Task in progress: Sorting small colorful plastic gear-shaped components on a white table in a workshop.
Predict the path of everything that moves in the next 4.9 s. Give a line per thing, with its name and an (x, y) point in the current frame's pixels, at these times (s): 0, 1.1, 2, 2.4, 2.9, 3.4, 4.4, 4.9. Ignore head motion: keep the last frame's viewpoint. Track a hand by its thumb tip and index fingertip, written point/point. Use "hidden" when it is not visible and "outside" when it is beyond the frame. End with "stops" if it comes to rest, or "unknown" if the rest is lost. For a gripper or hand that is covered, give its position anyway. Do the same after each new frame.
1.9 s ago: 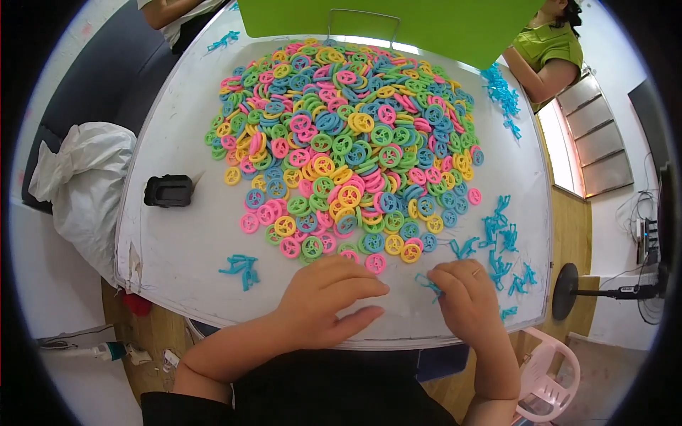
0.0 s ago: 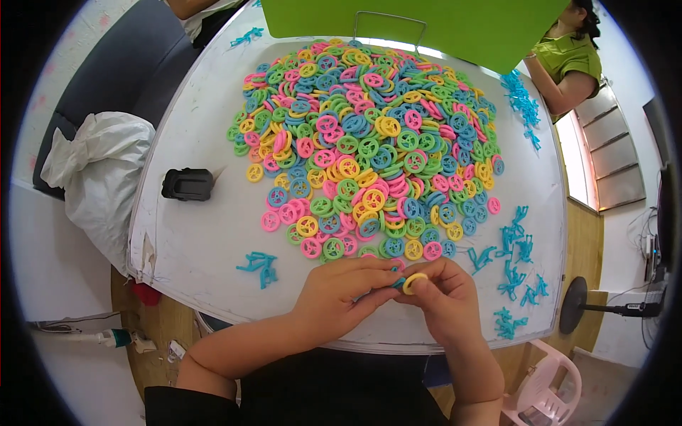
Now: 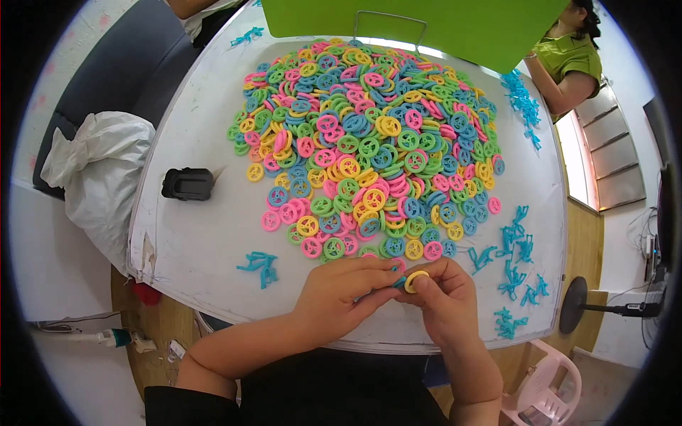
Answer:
yellow plastic wheel: (417, 281) (410, 289) (409, 281) (412, 297) (406, 297) (412, 302) (397, 302) (395, 306)
yellow plastic wheel: (413, 249) (413, 249) (422, 276) (427, 279) (408, 281) (417, 274) (408, 279) (410, 282)
left hand: (389, 294)/(396, 277) (394, 305)/(395, 274) (374, 279)/(384, 259) (383, 284)/(392, 264) (388, 286)/(391, 269) (390, 288)/(393, 275) (391, 297)/(390, 285) (390, 298)/(390, 288)
right hand: (414, 279)/(415, 275) (409, 300)/(414, 276) (427, 292)/(422, 273) (439, 288)/(433, 275) (415, 287)/(417, 282) (422, 272)/(424, 272) (413, 287)/(407, 264) (408, 299)/(410, 263)

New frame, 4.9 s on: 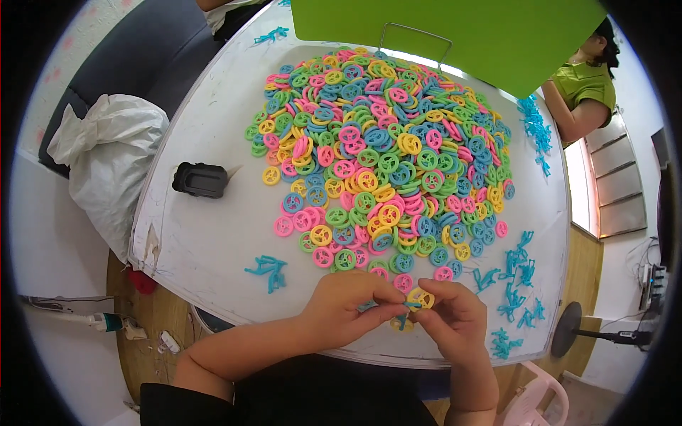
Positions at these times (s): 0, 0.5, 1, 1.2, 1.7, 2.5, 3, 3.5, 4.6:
blue plastic toy bike frame: (406, 310) (395, 304) (481, 399) (470, 391) hidden hidden hidden hidden hidden
yellow plastic wheel: (420, 299) (414, 287) (473, 394) (468, 382) hidden hidden hidden hidden hidden
blue plastic toy bike frame: (486, 279) (486, 279) (486, 279) (486, 279) (486, 279) (409, 330) (400, 314) (394, 293) (401, 289)
green plastic wheel: hidden hidden (439, 249) (439, 249) (439, 249) (439, 249) (439, 249) (427, 246) (419, 290)
left hand: (397, 313)/(398, 303) (394, 304)/(394, 292) (398, 356)/(405, 329) (397, 324)/(401, 318) (391, 313)/(397, 313) (400, 354)/(413, 317) (403, 314)/(413, 290) (392, 303)/(400, 285) (393, 304)/(406, 289)
right hand: (414, 315)/(419, 280) (421, 316)/(433, 275) (479, 396)/(476, 388) (472, 397)/(466, 388) (501, 299)/(500, 283) (419, 323)/(413, 312) (417, 327)/(418, 317) (428, 256)/(437, 234) (420, 284)/(422, 279)

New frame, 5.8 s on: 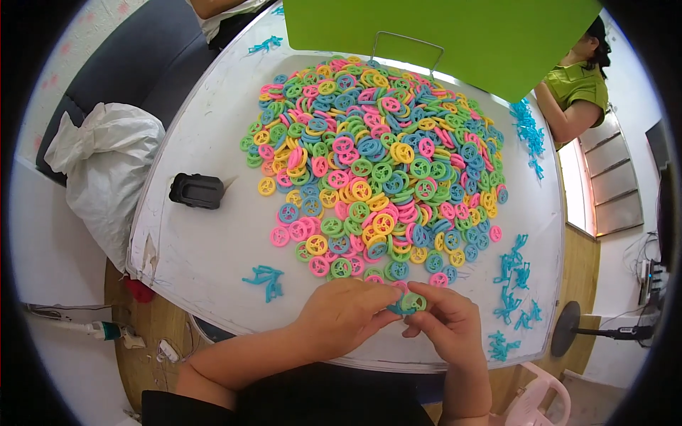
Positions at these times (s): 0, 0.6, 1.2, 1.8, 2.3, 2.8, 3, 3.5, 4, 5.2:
blue plastic toy bike frame: (396, 308) (403, 307) (391, 303) (379, 302) (386, 321) (383, 313) (386, 306) (395, 298) (394, 304) (406, 315)
green plastic wheel: (412, 302) (415, 304) (412, 315) (393, 320) (389, 344) (388, 328) (387, 322) (398, 310) (401, 319) hidden
green plastic wheel: hidden hidden hidden hidden (401, 319) (405, 320) (422, 307) (413, 300) (414, 302) (411, 312)
left hand: (393, 318)/(398, 292) (396, 322)/(402, 294) (385, 304)/(386, 283) (385, 309)/(390, 290) (388, 306)/(387, 298) (387, 322)/(394, 303) (391, 314)/(396, 296) (391, 304)/(397, 288) (393, 315)/(399, 298) (396, 320)/(392, 303)
right hand: (413, 317)/(411, 283) (414, 310)/(408, 287) (419, 277)/(408, 261) (411, 272)/(403, 256) (402, 323)/(402, 314) (406, 323)/(405, 314) (414, 319)/(416, 306) (413, 299)/(415, 295) (414, 303)/(416, 300) (405, 321)/(406, 293)

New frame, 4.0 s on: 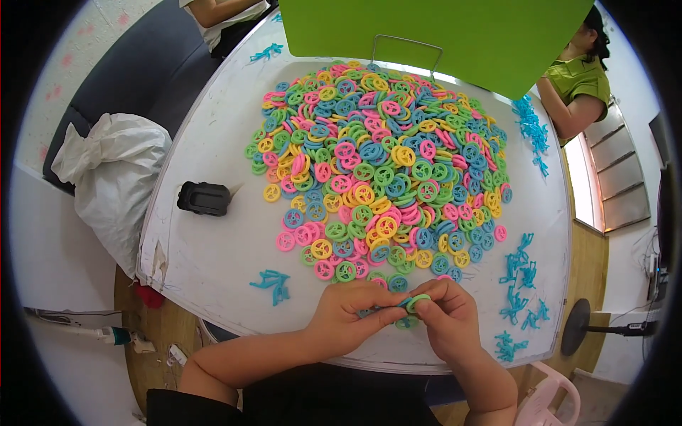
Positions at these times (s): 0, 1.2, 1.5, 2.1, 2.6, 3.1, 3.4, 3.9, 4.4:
blue plastic toy bike frame: (399, 306) (410, 317) (436, 379) hidden hidden hidden hidden hidden hidden
green plastic wheel: (419, 304) (415, 313) (429, 357) hidden hidden hidden hidden hidden hidden
blue plastic toy bike frame: hidden hidden hidden (516, 268) (514, 258) (457, 306) (416, 328) (411, 327) (393, 314)
blue plastic wheel: hidden hidden hidden (475, 253) (475, 253) (475, 253) (475, 253) (475, 253) (475, 269)
left hand: (398, 317)/(403, 300) (400, 322)/(397, 305) (397, 342)/(404, 324) (386, 312)/(393, 310) (385, 315)/(389, 311) (395, 319)/(400, 315) (404, 333)/(413, 314) (398, 337)/(405, 323) (393, 317)/(399, 304)
right hand: (418, 305)/(420, 302) (410, 323)/(410, 295) (462, 375)/(452, 367) (437, 414)/(442, 412) (505, 258)/(513, 251) (465, 295)/(460, 288) (437, 329)/(435, 324) (489, 267)/(491, 248) (473, 277)/(479, 259)

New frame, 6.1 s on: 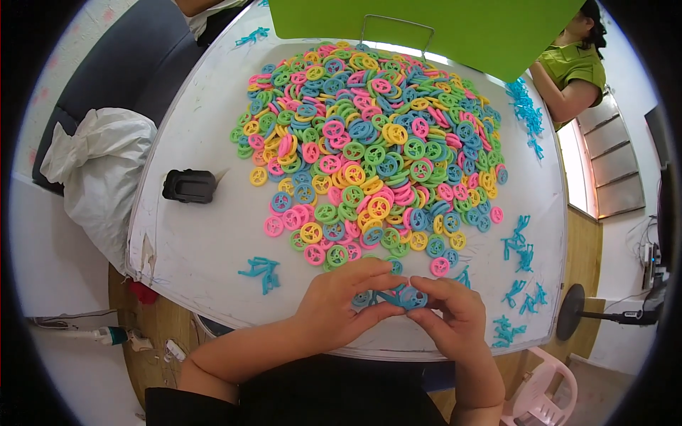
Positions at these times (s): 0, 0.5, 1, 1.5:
blue plastic toy bike frame: (386, 297) (399, 300) (405, 317) (393, 298)
blue plastic wheel: (412, 298) (415, 299) (417, 319) (407, 312)
left hand: (392, 313)/(396, 279) (398, 318)/(400, 287) (394, 319)/(411, 305) (386, 295)/(396, 279)
right hand: (407, 313)/(411, 280) (416, 303)/(409, 284) (456, 292)/(454, 278) (455, 269)/(456, 247)

